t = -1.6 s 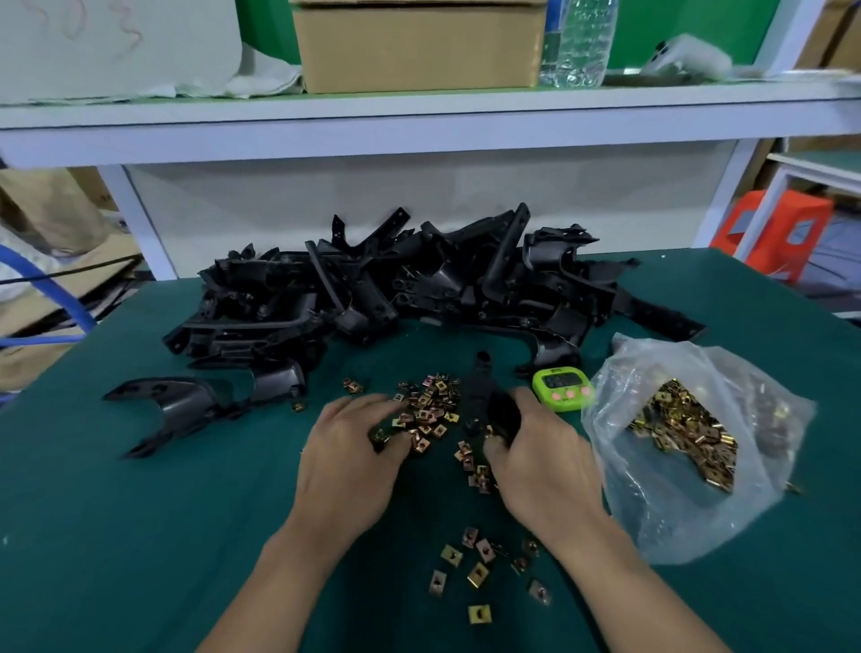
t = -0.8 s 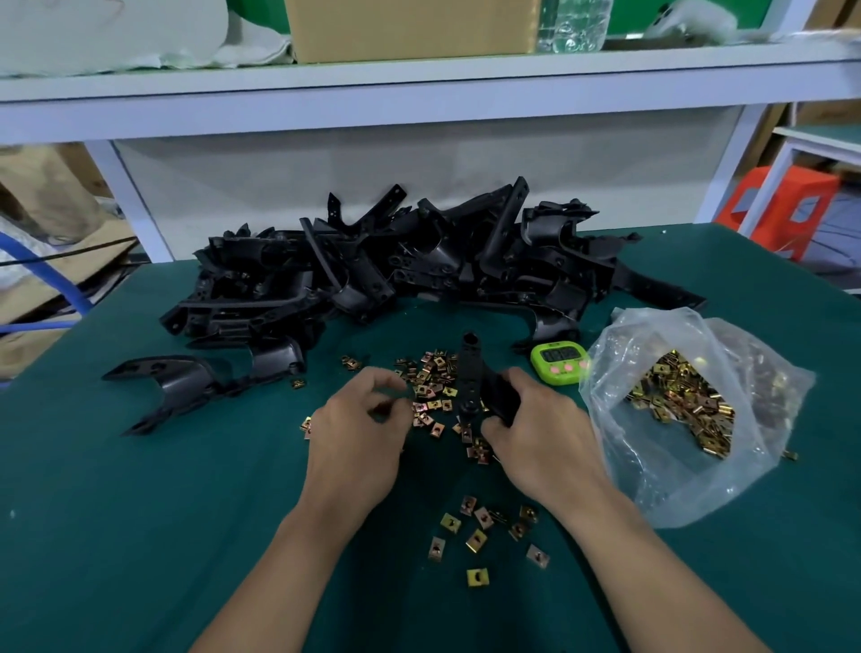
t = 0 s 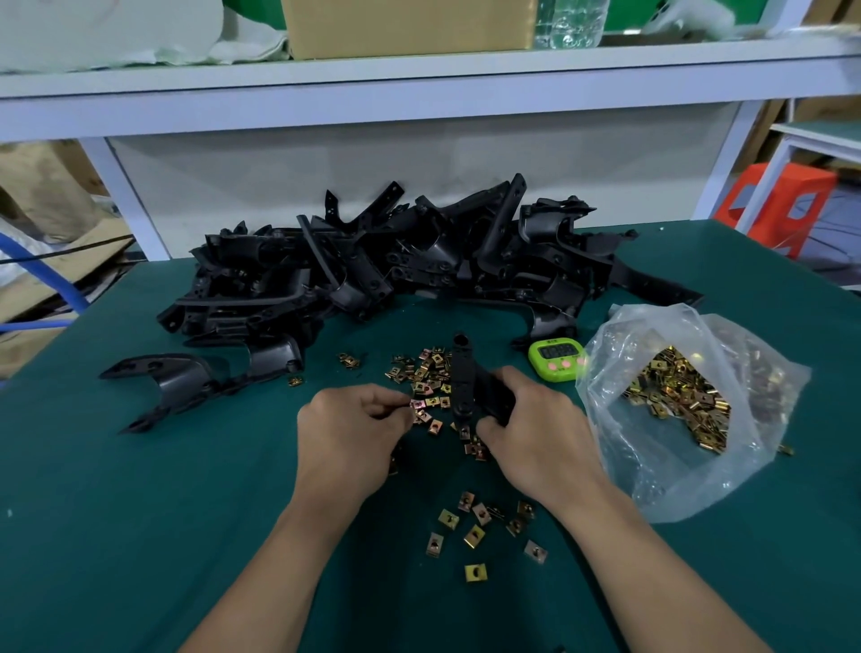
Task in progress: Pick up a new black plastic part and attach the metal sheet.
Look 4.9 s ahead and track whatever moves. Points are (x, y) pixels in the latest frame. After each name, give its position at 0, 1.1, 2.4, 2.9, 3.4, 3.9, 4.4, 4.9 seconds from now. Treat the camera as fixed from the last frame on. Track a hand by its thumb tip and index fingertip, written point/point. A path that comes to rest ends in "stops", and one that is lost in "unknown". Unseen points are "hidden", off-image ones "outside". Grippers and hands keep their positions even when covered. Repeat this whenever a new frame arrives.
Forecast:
black plastic part: (472, 384) (432, 431) (457, 418) (449, 422) (435, 420) (443, 407) (471, 386) (464, 392)
brass metal clip: (408, 408) hidden (425, 401) (419, 399) (409, 398) (411, 399) (460, 361) (451, 371)
left hand: (412, 405)/(415, 404) (421, 425)/(428, 419) (412, 384)/(438, 406) (403, 378)/(426, 393) (393, 377)/(416, 394) (437, 403)/(437, 422) (405, 424)/(418, 396) (399, 393)/(411, 408)
right hand: (485, 416)/(487, 393) (430, 434)/(433, 426) (497, 423)/(496, 419) (487, 426)/(481, 415) (446, 423)/(434, 366) (449, 414)/(444, 370) (483, 396)/(492, 353) (479, 407)/(486, 359)

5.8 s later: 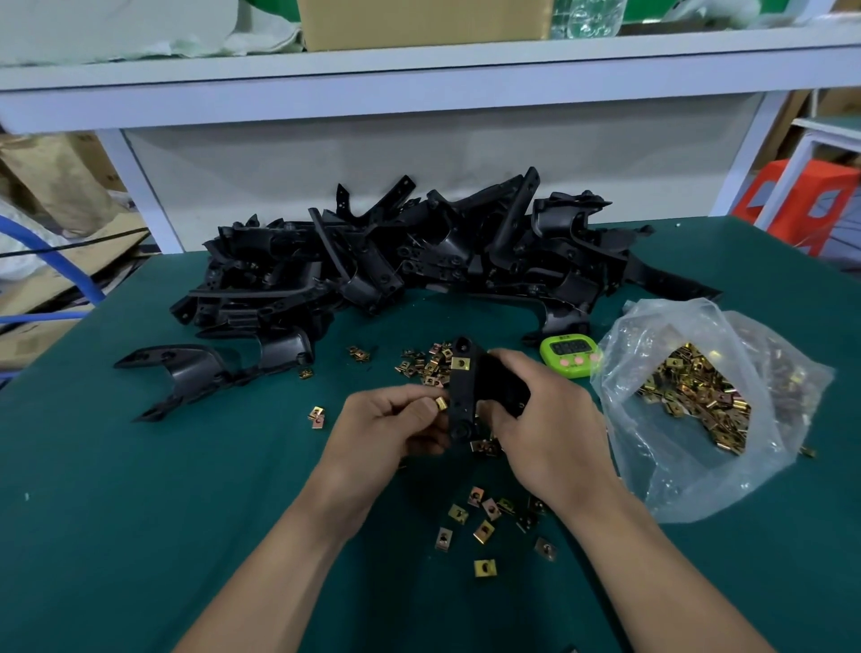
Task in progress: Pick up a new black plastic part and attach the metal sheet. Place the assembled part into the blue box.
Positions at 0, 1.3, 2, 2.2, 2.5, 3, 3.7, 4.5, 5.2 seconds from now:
black plastic part: (474, 385) (470, 389) (472, 387) (469, 390) (469, 394) (465, 396) (466, 386) outside outside
brass metal clip: (460, 364) (454, 368) (456, 365) (452, 370) (451, 375) (447, 381) (451, 364) outside outside
brass metal clip: (441, 403) (405, 373) (438, 396) (442, 412) (445, 421) (447, 415) (451, 407) outside outside
left hand: (431, 403)/(459, 398) (410, 373)/(437, 408) (436, 397)/(447, 389) (443, 407)/(454, 396) (445, 418)/(452, 411) (458, 411)/(467, 401) (445, 391)/(462, 380) outside outside
right hand: (484, 401)/(488, 353) (480, 406)/(484, 355) (477, 404)/(481, 356) (475, 407)/(471, 357) (476, 410)/(478, 350) (473, 414)/(472, 361) (468, 403)/(474, 353) outside outside

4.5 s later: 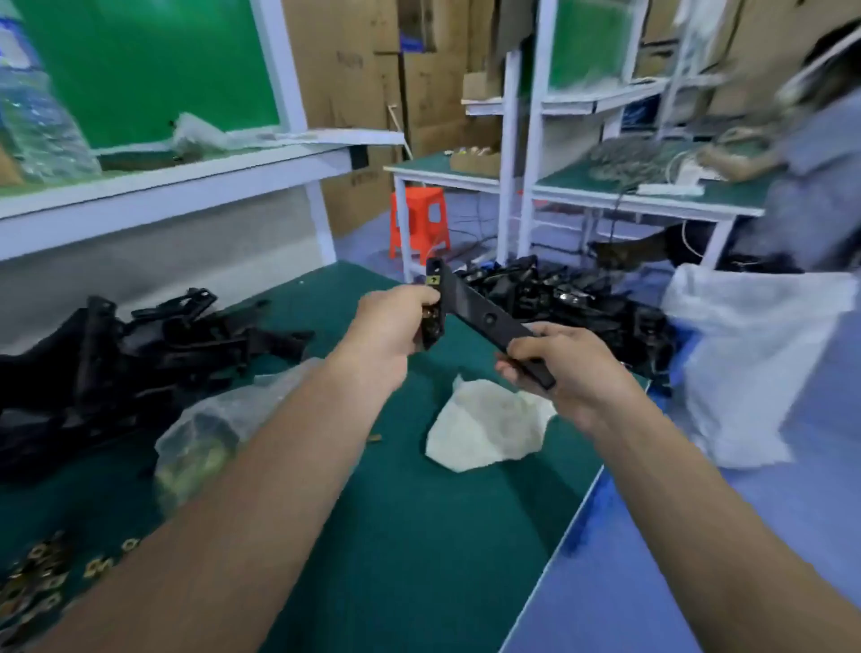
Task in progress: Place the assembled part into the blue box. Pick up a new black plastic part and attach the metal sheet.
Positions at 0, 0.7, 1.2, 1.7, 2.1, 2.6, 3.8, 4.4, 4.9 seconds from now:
black plastic part: (482, 315) (564, 302) hidden hidden hidden hidden hidden hidden hidden
black plastic part: outside outside outside outside outside outside outside (98, 588) (70, 603)
brass metal clip: (433, 280) (560, 283) hidden hidden hidden hidden hidden hidden hidden
brass metal clip: (429, 312) (571, 286) hidden hidden hidden hidden hidden hidden hidden
left hand: (435, 298)/(436, 297) (533, 276)/(528, 288) (490, 270)/(509, 256) (135, 356)/(157, 338) outside outside outside outside outside
right hand: (509, 353)/(503, 345) (594, 288)/(587, 306) (498, 292)/(485, 288) (148, 399)/(111, 406) outside outside outside (20, 617)/(48, 605) (94, 590)/(55, 541)

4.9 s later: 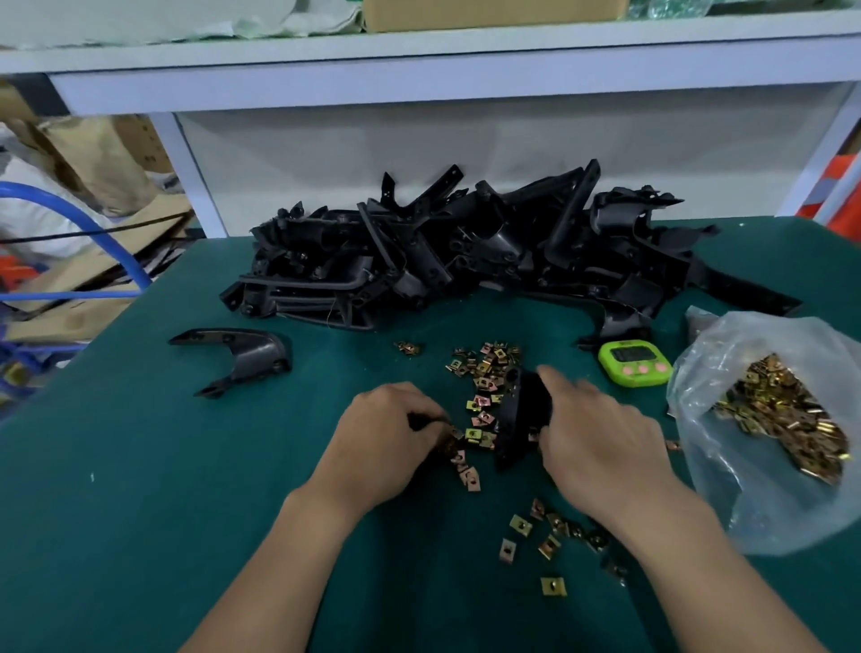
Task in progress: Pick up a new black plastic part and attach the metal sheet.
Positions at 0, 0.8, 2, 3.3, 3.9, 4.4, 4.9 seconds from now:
black plastic part: (519, 412) (510, 391) (519, 393) (499, 402) (502, 407) stops
brass metal clip: hidden hidden (469, 411) (466, 383) (469, 389) (475, 402) (473, 400)
left hand: (443, 417)/(452, 415) (429, 392)/(439, 380) (472, 413)/(482, 393) (459, 390)/(476, 375) (458, 395)/(468, 391) (467, 398)/(477, 408) (462, 392)/(475, 407)
right hand: (553, 419)/(537, 359) (504, 408)/(507, 362) (510, 410)/(511, 368) (501, 428)/(499, 362) (509, 425)/(510, 354) (515, 429)/(506, 358) (509, 430)/(502, 359)

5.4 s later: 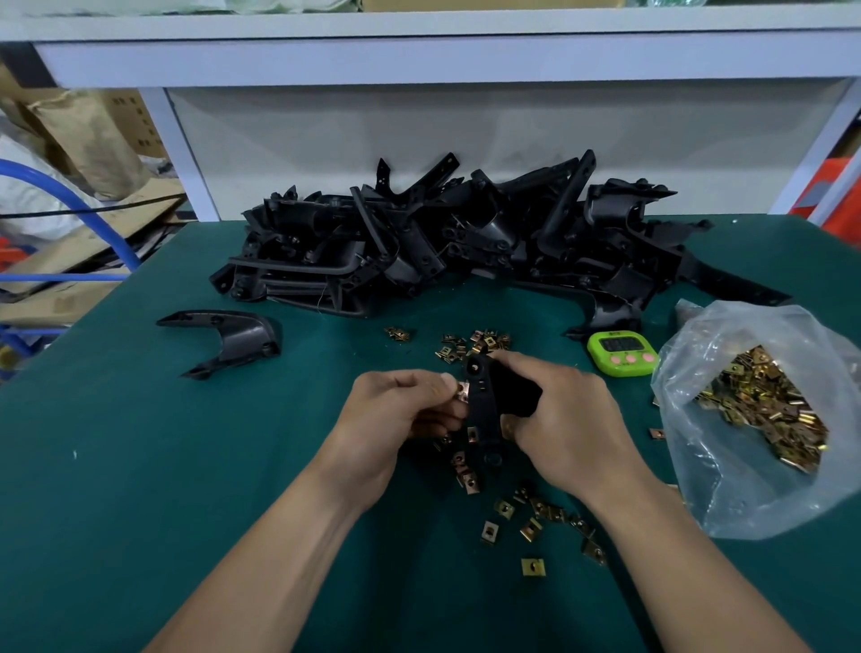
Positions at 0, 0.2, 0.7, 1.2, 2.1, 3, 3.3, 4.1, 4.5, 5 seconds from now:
black plastic part: (494, 401) (493, 399) (486, 387) (486, 395) (496, 387) (504, 384) (508, 380) (504, 384) (501, 389) (514, 372)
brass metal clip: (463, 390) (465, 387) (460, 374) (469, 376) (482, 363) (489, 361) (496, 357) (491, 363) (486, 374) (499, 352)
brass metal clip: hidden hidden hidden hidden hidden (460, 386) (469, 380) (474, 403) (483, 421) (493, 395)
left hand: (454, 380)/(465, 396) (455, 377)/(463, 397) (447, 367)/(459, 391) (434, 354)/(453, 372) (408, 428)/(413, 424) (458, 400)/(461, 374) (460, 378)/(475, 386) (470, 407)/(475, 397) (481, 427)/(485, 389) (508, 408)/(510, 387)
right hand: (498, 417)/(493, 346) (500, 416)/(495, 343) (495, 414)/(492, 341) (489, 413)/(487, 341) (492, 406)/(497, 346) (501, 404)/(508, 335) (505, 398)/(512, 336) (503, 403)/(515, 330) (506, 410)/(504, 337) (508, 389)/(523, 329)

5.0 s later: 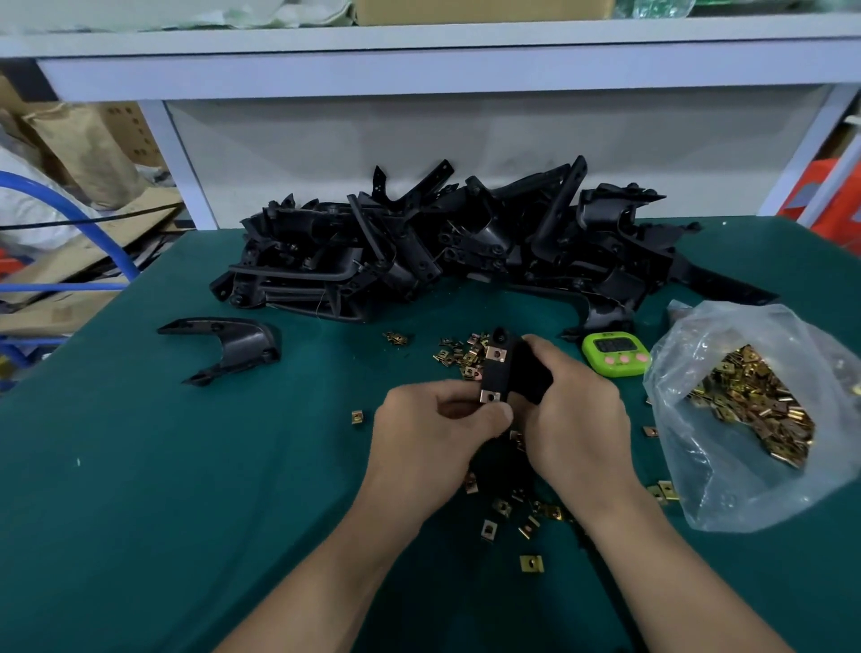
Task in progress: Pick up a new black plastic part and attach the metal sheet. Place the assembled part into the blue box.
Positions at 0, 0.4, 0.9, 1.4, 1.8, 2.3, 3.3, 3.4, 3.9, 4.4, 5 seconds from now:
black plastic part: (510, 373) (505, 367) outside outside outside hidden hidden hidden hidden hidden hidden
black plastic part: hidden hidden hidden hidden hidden hidden (599, 268) (604, 264) (548, 272) (500, 425) (451, 452)
brass metal clip: (495, 354) (488, 349) outside outside hidden hidden hidden hidden hidden hidden hidden
left hand: (505, 408)/(506, 388) (497, 390)/(507, 395) outside outside outside outside (466, 380)/(465, 361) (461, 376)/(463, 377) (464, 415)/(466, 397) (410, 385)/(414, 392) (413, 379)/(427, 372)
right hand: (505, 390)/(518, 331) (508, 394)/(503, 343) outside outside outside outside (552, 300)/(544, 278) (562, 282)/(541, 274) (591, 273)/(609, 239) (510, 361)/(533, 342) (429, 487)/(483, 459)

